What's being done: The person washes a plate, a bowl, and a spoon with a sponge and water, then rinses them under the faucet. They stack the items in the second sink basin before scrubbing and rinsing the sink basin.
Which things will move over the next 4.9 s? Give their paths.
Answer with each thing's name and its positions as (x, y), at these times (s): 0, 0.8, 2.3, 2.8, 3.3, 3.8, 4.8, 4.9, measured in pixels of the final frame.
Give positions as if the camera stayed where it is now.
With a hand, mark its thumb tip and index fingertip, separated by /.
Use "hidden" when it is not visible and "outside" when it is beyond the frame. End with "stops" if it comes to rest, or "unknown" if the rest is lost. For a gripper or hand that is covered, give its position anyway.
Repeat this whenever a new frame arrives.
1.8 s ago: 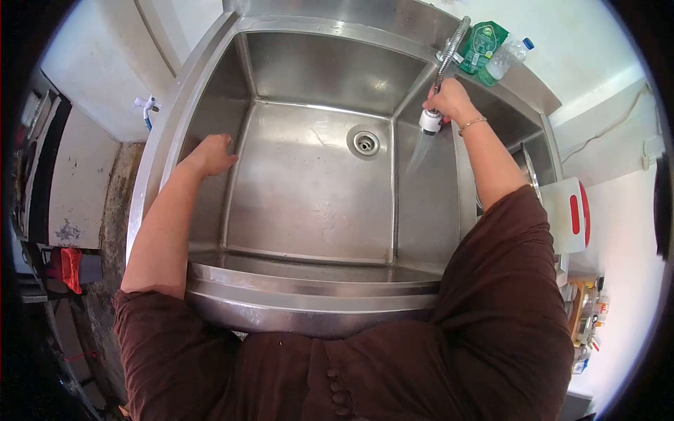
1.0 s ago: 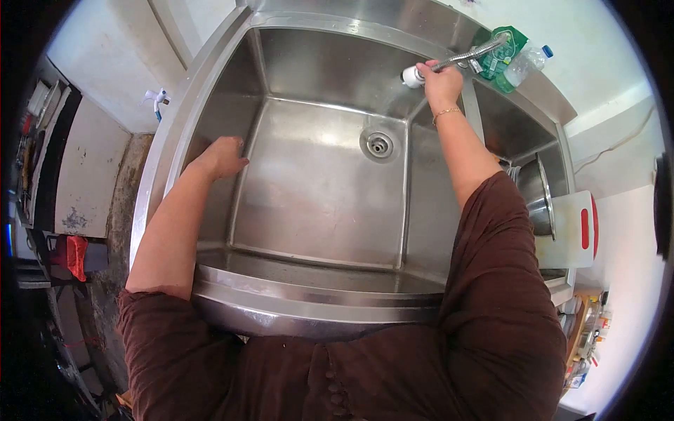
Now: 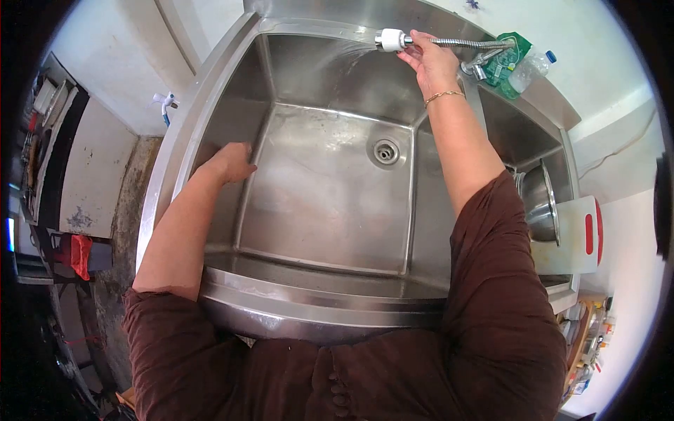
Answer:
flexible faucet with white spray head: (391, 40) (412, 103) (483, 164) (479, 158) (453, 142) (436, 130) (372, 63) (378, 71)
left hand: (252, 165)/(245, 154) (251, 165)/(247, 148) (253, 171)/(246, 154) (254, 170)/(246, 154) (253, 169)/(246, 153) (257, 174)/(254, 157) (266, 171)/(261, 154) (266, 172)/(261, 155)
right hand: (414, 31)/(419, 32) (419, 81)/(423, 80) (485, 123)/(483, 115) (485, 115)/(479, 110) (466, 99)/(462, 103) (442, 104)/(445, 103) (394, 33)/(397, 35) (398, 40)/(400, 43)

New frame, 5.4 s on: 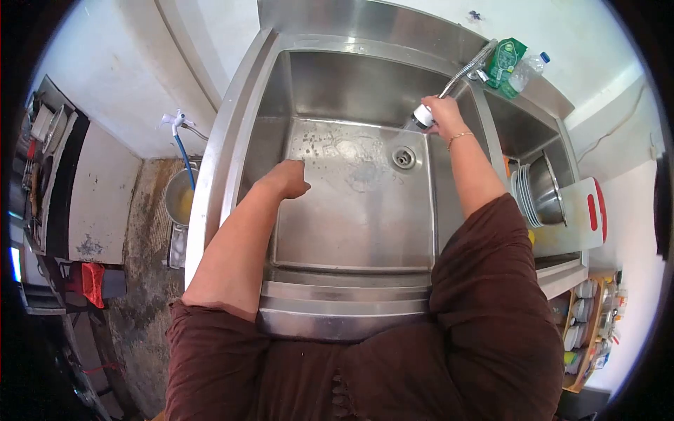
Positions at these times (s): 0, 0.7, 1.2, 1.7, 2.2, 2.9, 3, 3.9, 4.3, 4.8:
flexible faucet with white spray head: (423, 116) (477, 149) (497, 157) (501, 161) (484, 158) (485, 157) (486, 157) (482, 158) (448, 138) (455, 138)
left hand: (304, 183)/(298, 170) (314, 191)/(307, 175) (470, 255)/(455, 268) (472, 190)/(474, 201) (478, 180)/(482, 190) (450, 204)/(456, 215) (456, 213)/(456, 234) (498, 152)/(485, 151) (460, 137)/(451, 127) (469, 147)/(453, 125)
right hand: (421, 96)/(423, 98) (468, 140)/(476, 137) (493, 148)/(493, 149) (498, 154)/(497, 153) (478, 156)/(484, 150) (478, 157)/(490, 149) (479, 157)/(491, 148) (525, 159)/(522, 157) (528, 240)/(531, 239) (514, 244)/(516, 235)

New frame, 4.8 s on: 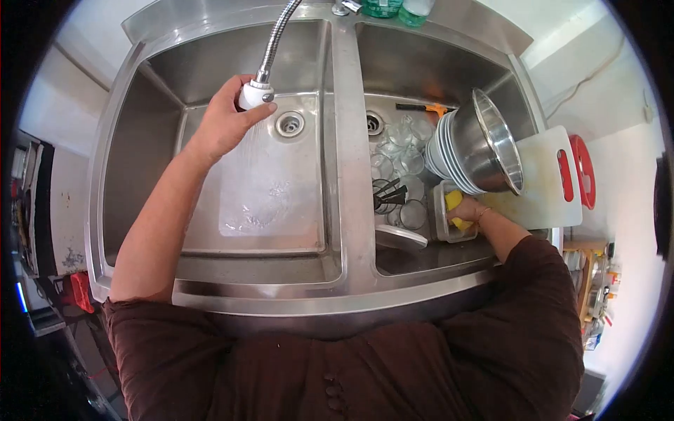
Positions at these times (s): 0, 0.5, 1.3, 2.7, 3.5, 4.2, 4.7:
flexible faucet with white spray head: (255, 97) (255, 100) (256, 100) (255, 97) (250, 83) (279, 85) (272, 87)
yellow sponge: (457, 208) (460, 215) (464, 225) (471, 226) (339, 107) (347, 136) (332, 127)
left hand: (272, 102)/(260, 81) (269, 105)/(258, 85) (268, 104)/(257, 84) (265, 103)/(253, 83) (253, 93)/(250, 71) (280, 94)/(276, 71) (272, 95)/(276, 71)
right hand: (446, 217)/(454, 204) (448, 219)/(452, 206) (454, 228)/(456, 221) (465, 229)/(469, 216) (311, 137)/(310, 113) (310, 160)/(315, 138) (286, 146)/(294, 127)

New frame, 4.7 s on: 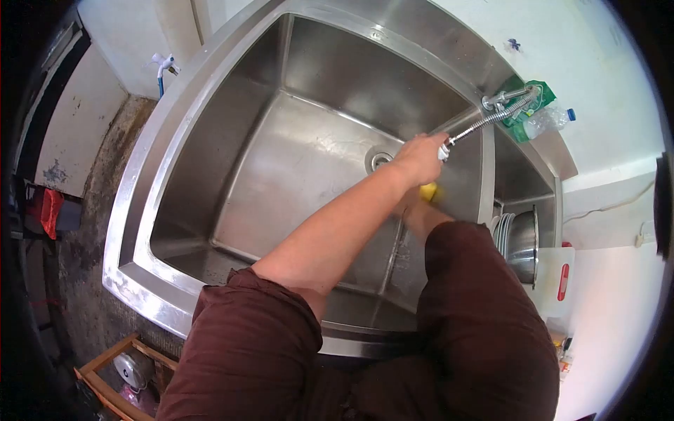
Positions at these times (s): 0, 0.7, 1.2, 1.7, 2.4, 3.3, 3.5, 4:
flexible faucet with white spray head: (439, 152) (435, 141) (440, 148) (450, 161) (480, 194) (463, 175) stops
yellow sponge: (428, 191) (450, 202) (447, 241) (451, 198) hidden (417, 224) (420, 234) (430, 279)
left hand: (439, 160)/(446, 139) (430, 150)/(437, 130) (440, 160)/(441, 138) (451, 174)/(451, 151) (482, 211)/(477, 181) (457, 180)/(464, 166) (457, 179)/(463, 166) (463, 190)/(467, 169)
right hand: (380, 187)/(389, 172) (432, 228)/(428, 216) (429, 256)/(428, 240) (442, 214)/(444, 197) (414, 280)/(412, 272) (382, 218)/(385, 206) (391, 283)/(389, 278) (429, 302)/(430, 296)

